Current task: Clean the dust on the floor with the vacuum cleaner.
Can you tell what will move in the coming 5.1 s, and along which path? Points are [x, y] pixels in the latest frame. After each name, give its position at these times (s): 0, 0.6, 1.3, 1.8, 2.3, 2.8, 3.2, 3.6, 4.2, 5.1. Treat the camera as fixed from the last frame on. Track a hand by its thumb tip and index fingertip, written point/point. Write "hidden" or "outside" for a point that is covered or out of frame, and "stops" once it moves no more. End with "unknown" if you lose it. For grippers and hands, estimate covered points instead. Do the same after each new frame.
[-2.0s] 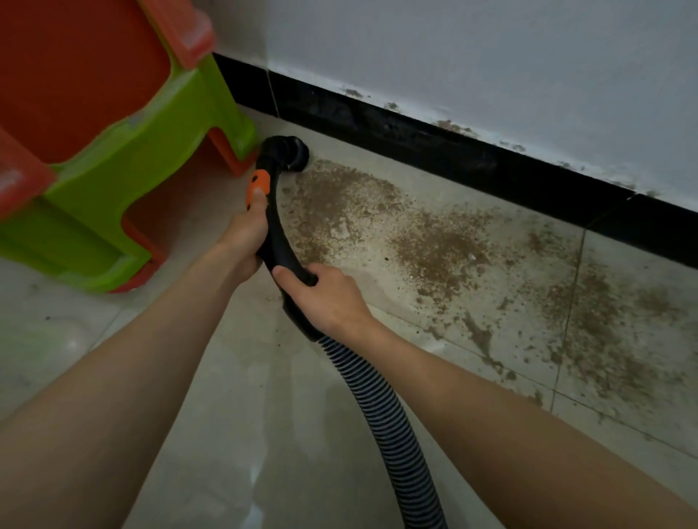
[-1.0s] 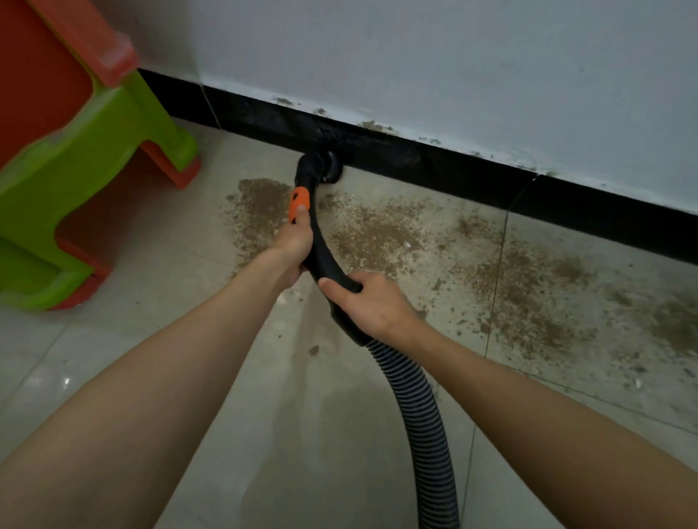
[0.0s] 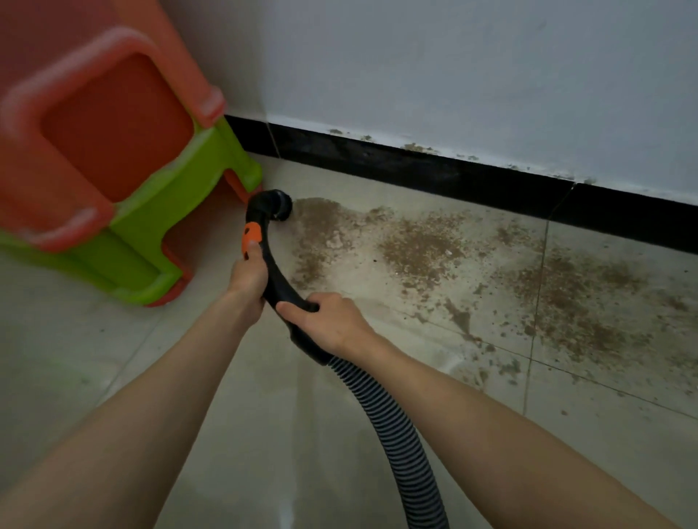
vacuum hose with black and orange handle and brush nozzle: [280, 291] [276, 289] [324, 283] [401, 297] [368, 281] [244, 318] [273, 308] [294, 299] [372, 312] [347, 292]
left hand: [252, 239]/[259, 260] [250, 241]/[261, 262] [303, 228]/[307, 250] [384, 237]/[381, 260] [349, 218]/[350, 243] [216, 267]/[222, 279] [247, 256]/[257, 278] [274, 242]/[281, 266] [356, 246]/[358, 270] [323, 229]/[325, 252]
right hand: [275, 298]/[296, 325] [268, 296]/[286, 320] [318, 288]/[332, 315] [401, 304]/[416, 336] [366, 288]/[382, 319] [235, 329]/[260, 355] [264, 318]/[285, 345] [287, 307]/[307, 337] [371, 325]/[388, 358] [348, 304]/[366, 334]

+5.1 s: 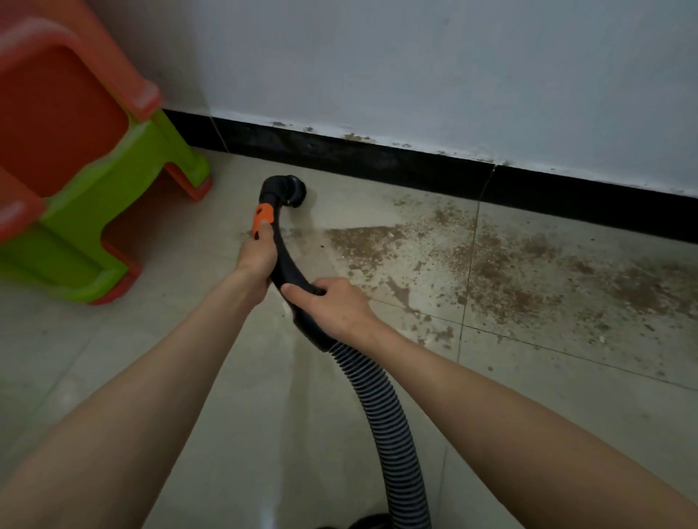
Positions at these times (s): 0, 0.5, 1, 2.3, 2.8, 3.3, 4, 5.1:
vacuum hose with black and orange handle and brush nozzle: [288, 273] [232, 275] [318, 259] [388, 268] [213, 328] [205, 332] [250, 322] [386, 314]
left hand: [264, 215]/[271, 238] [212, 223]/[222, 247] [295, 207]/[302, 229] [369, 208]/[372, 235] [179, 261]/[190, 284] [177, 270]/[196, 298] [225, 256]/[240, 285] [377, 241]/[376, 268]
right hand: [283, 281]/[302, 308] [223, 281]/[245, 308] [315, 264]/[331, 290] [387, 276]/[398, 305] [200, 345]/[232, 364] [194, 349]/[224, 367] [240, 334]/[264, 357] [386, 327]/[396, 358]

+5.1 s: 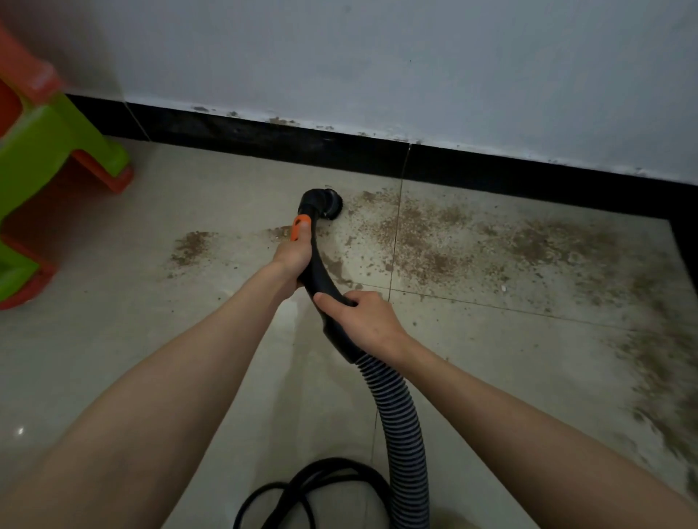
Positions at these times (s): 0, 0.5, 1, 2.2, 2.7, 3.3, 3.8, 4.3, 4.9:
vacuum hose with black and orange handle and brush nozzle: [318, 281] [303, 257] [361, 258] [118, 299] [117, 312] [170, 377] [185, 353] [178, 332] [177, 323]
left hand: [306, 215]/[310, 243] [284, 195]/[288, 225] [348, 198]/[349, 229] [67, 242]/[88, 269] [70, 254]/[92, 282] [114, 314]/[143, 338] [142, 291]/[164, 312] [147, 270]/[170, 295] [151, 258]/[169, 283]
right hand: [314, 289]/[327, 317] [298, 261]/[313, 286] [361, 264]/[385, 290] [106, 301]/[140, 325] [105, 314]/[138, 340] [165, 389]/[196, 405] [181, 367]/[211, 387] [175, 343]/[206, 368] [172, 331]/[204, 357]

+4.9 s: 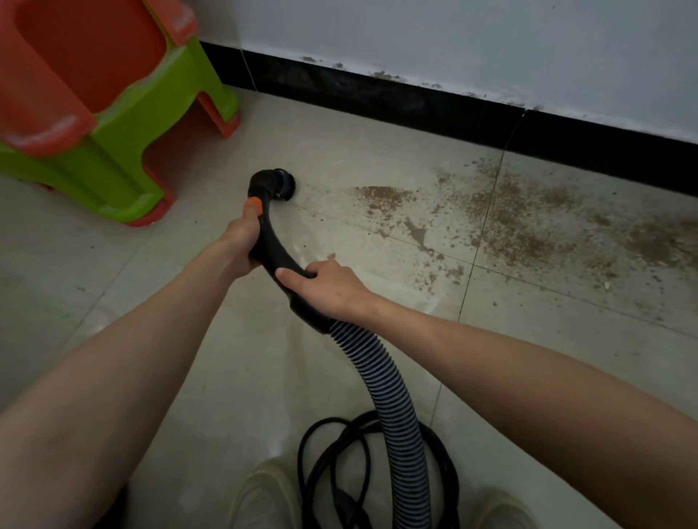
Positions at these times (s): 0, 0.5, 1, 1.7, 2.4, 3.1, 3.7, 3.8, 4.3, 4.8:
vacuum hose with black and orange handle and brush nozzle: [275, 260] [352, 274] [422, 277] [277, 276] [293, 305] [383, 309] [347, 305] [332, 299] [307, 326] [367, 329]
left hand: [257, 198]/[267, 224] [341, 202]/[342, 231] [423, 200]/[419, 231] [263, 205]/[277, 236] [278, 231]/[293, 260] [380, 235]/[383, 266] [339, 230]/[354, 261] [325, 230]/[342, 261] [309, 253]/[317, 283] [370, 254]/[375, 290]
right hand: [275, 264]/[297, 293] [355, 282]/[366, 310] [425, 285]/[431, 317] [272, 289]/[288, 323] [290, 315]/[310, 348] [382, 322]/[383, 353] [342, 320]/[341, 349] [327, 315]/[327, 349] [297, 341]/[308, 375] [364, 342]/[365, 378]

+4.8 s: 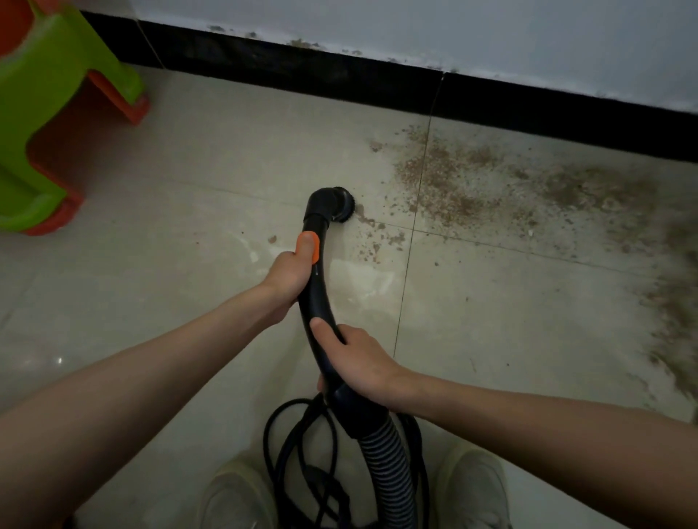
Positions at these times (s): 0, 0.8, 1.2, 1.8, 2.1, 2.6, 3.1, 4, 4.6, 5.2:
vacuum hose with black and orange handle and brush nozzle: [315, 305] [309, 332] [288, 365] [319, 354] [331, 345] [229, 351] [214, 363] [261, 311] [284, 304] [263, 381]
left hand: [309, 230]/[320, 266] [324, 238]/[327, 269] [300, 281]/[305, 301] [342, 266]/[342, 290] [353, 258]/[354, 284] [202, 267]/[220, 284] [185, 284]/[203, 301] [239, 235]/[255, 258] [270, 235]/[280, 255] [256, 289]/[254, 307]
right hand: [311, 317]/[317, 353] [298, 352]/[305, 382] [279, 379]/[285, 387] [311, 362]/[312, 370] [321, 344]/[322, 354] [226, 370]/[243, 380] [213, 382]/[241, 395] [258, 322]/[274, 343] [290, 313]/[297, 352] [263, 410]/[257, 417]

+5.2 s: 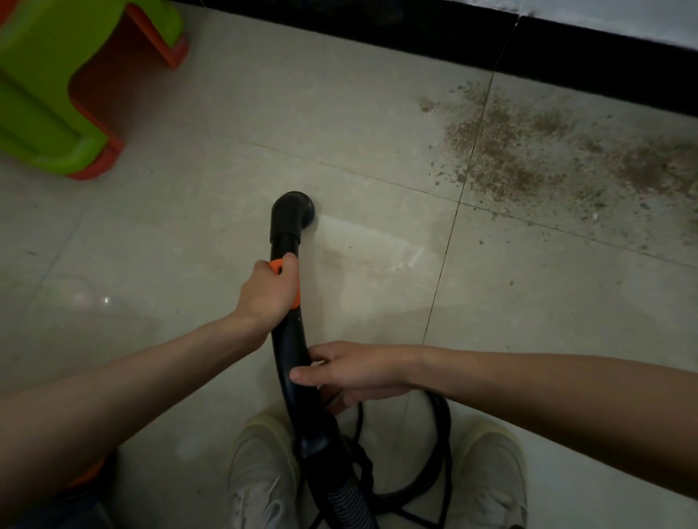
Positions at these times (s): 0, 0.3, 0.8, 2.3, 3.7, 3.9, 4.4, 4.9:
vacuum hose with black and orange handle and brush nozzle: [290, 345] [303, 378] [341, 346] [407, 185] [432, 167] [415, 189] [452, 187] [480, 150]
left hand: [288, 252]/[285, 270] [305, 283]/[300, 298] [354, 249]/[350, 272] [387, 121]/[390, 144] [418, 95]/[393, 118] [396, 119]/[376, 147] [438, 117]/[420, 143] [483, 81]/[456, 106]
right hand: [290, 374]/[283, 379] [304, 415]/[294, 415] [341, 376]/[331, 382] [425, 205]/[437, 206] [458, 190]/[462, 202] [438, 214]/[449, 223] [473, 210]/[481, 224] [498, 171]/[502, 202]

